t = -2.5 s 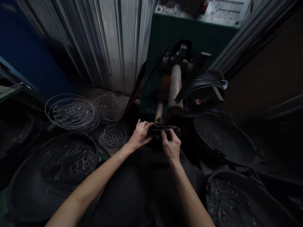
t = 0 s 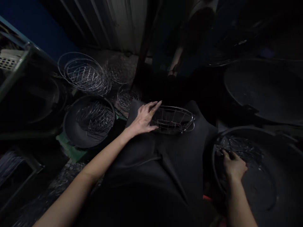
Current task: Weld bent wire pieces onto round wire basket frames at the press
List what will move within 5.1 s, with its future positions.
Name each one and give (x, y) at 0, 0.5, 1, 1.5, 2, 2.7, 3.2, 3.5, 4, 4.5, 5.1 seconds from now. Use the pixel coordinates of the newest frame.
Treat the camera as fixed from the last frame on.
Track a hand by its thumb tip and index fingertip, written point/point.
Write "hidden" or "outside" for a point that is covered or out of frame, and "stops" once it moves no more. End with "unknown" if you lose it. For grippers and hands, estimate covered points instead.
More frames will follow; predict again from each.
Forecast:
round wire basket frame: (170, 120) (175, 118) (174, 100) (167, 86) (168, 82) (168, 79) (168, 77) (168, 77) (170, 75) (168, 75) (173, 75)
small bent wire piece: hidden (217, 150) (185, 96) (175, 80) (175, 77) (175, 76) (176, 74) (176, 76) (176, 74) (175, 74) hidden
left hand: (160, 127)/(160, 101) (164, 119)/(164, 93) (162, 102)/(172, 84) (157, 91)/(166, 74) (158, 88)/(165, 71) (158, 83)/(167, 69) (159, 80)/(167, 68) (160, 81)/(168, 69) (161, 80)/(169, 68) (160, 79)/(168, 66) (158, 83)/(167, 67)
right hand: (223, 150)/(223, 152) (216, 149)/(216, 147) (186, 96)/(185, 101) (174, 82)/(174, 87) (174, 80)/(173, 84) (175, 79)/(173, 81) (175, 77)/(174, 80) (175, 79)/(174, 82) (176, 78)/(175, 81) (175, 76)/(174, 79) (205, 99)/(207, 95)

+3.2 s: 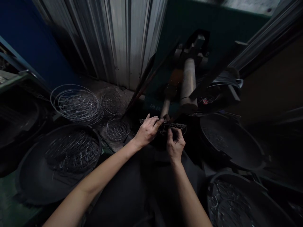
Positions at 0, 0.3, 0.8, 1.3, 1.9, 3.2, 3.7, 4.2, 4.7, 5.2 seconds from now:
round wire basket frame: (163, 127) (164, 128) (165, 126) (163, 126) (168, 127) hidden hidden (168, 163) (170, 152) (168, 139)
small bent wire piece: hidden hidden hidden hidden hidden hidden hidden (193, 201) (175, 148) (171, 135)
right hand: (170, 130)/(168, 130) (170, 131)/(168, 132) (171, 130)/(169, 131) (170, 129)/(168, 129) (197, 156)/(198, 150) unknown

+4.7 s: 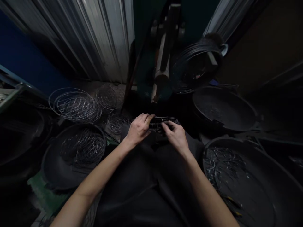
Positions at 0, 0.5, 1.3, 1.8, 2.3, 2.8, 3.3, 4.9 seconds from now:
round wire basket frame: (159, 125) (156, 115) (153, 108) (152, 106) (157, 124) (155, 143) (157, 141) hidden
small bent wire piece: (162, 122) (158, 112) (157, 105) (156, 104) hidden hidden hidden hidden
left hand: (150, 129)/(155, 116) (147, 120)/(150, 108) (146, 113)/(149, 101) (146, 108)/(149, 100) (151, 128)/(155, 113) (132, 136)/(126, 119) (151, 147)/(146, 125) unknown
right hand: (162, 123)/(160, 125) (158, 113)/(156, 117) (156, 107)/(155, 110) (155, 106)/(154, 109) (213, 149)/(214, 149) (205, 179)/(207, 175) (209, 179)/(212, 179) (191, 152)/(187, 152)

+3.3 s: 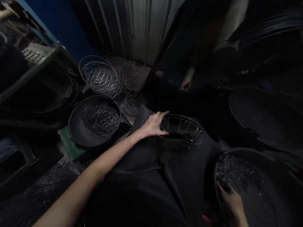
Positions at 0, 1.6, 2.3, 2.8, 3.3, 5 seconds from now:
round wire basket frame: (179, 130) hidden (183, 98) (184, 94) (185, 90) (194, 128)
small bent wire piece: hidden (215, 151) (190, 97) (191, 94) (190, 89) hidden
right hand: (217, 181)/(218, 181) (215, 151)/(208, 149) (190, 98)/(188, 103) (190, 96)/(188, 100) (190, 91)/(187, 95) (190, 129)/(188, 133)

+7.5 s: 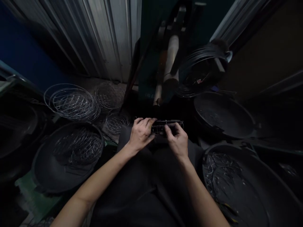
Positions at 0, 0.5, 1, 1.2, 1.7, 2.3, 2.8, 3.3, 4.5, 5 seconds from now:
round wire basket frame: (160, 127) (158, 118) (156, 111) (156, 110) (158, 116) (156, 145) (162, 142) (165, 143) (159, 121) (157, 117)
small bent wire piece: (166, 124) (162, 114) (160, 108) (160, 108) hidden hidden hidden hidden hidden hidden
small bent wire piece: hidden hidden hidden hidden hidden hidden hidden (191, 164) (162, 118) (160, 112)
left hand: (153, 134)/(157, 120) (151, 124)/(154, 111) (149, 117)/(153, 105) (148, 116)/(152, 104) (149, 120)/(153, 107) (147, 146)/(142, 122) (154, 153)/(155, 130) (158, 152)/(161, 131) (154, 129)/(157, 111) (152, 124)/(157, 107)
right hand: (166, 125)/(166, 129) (162, 116)/(162, 119) (160, 109)/(160, 111) (160, 108)/(160, 110) (194, 133)/(194, 131) (204, 184)/(202, 181) (213, 185)/(215, 186) (196, 167)/(194, 169) (162, 121)/(162, 123) (160, 113)/(160, 116)

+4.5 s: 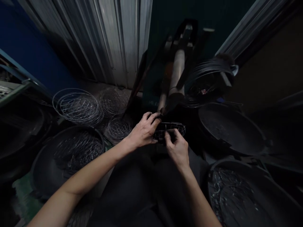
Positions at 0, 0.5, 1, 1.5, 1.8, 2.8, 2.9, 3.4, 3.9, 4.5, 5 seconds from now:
round wire basket frame: (163, 131) (161, 127) (161, 123) (163, 120) (164, 119) (167, 120) (166, 120) (173, 131) (170, 145) (167, 159) (165, 167)
small bent wire piece: (166, 129) (164, 123) (165, 119) (164, 118) (165, 118) (166, 118) (165, 119) hidden hidden hidden hidden
thin wire ring: hidden hidden hidden hidden hidden hidden hidden hidden hidden (222, 129) (253, 135)
left hand: (157, 139)/(162, 121) (155, 133)/(162, 117) (155, 130)/(162, 112) (156, 127)/(162, 111) (157, 126)/(164, 111) (157, 126)/(165, 109) (157, 126)/(165, 109) (164, 140)/(168, 117) unknown
right hand: (166, 132)/(165, 134) (164, 124)/(164, 127) (165, 121)/(164, 123) (165, 119)/(164, 121) (166, 119)/(165, 121) (167, 120)/(162, 120) (166, 120)/(162, 119) (215, 163)/(214, 156) (269, 183)/(262, 178) (232, 129)/(234, 130) (284, 140)/(278, 143)

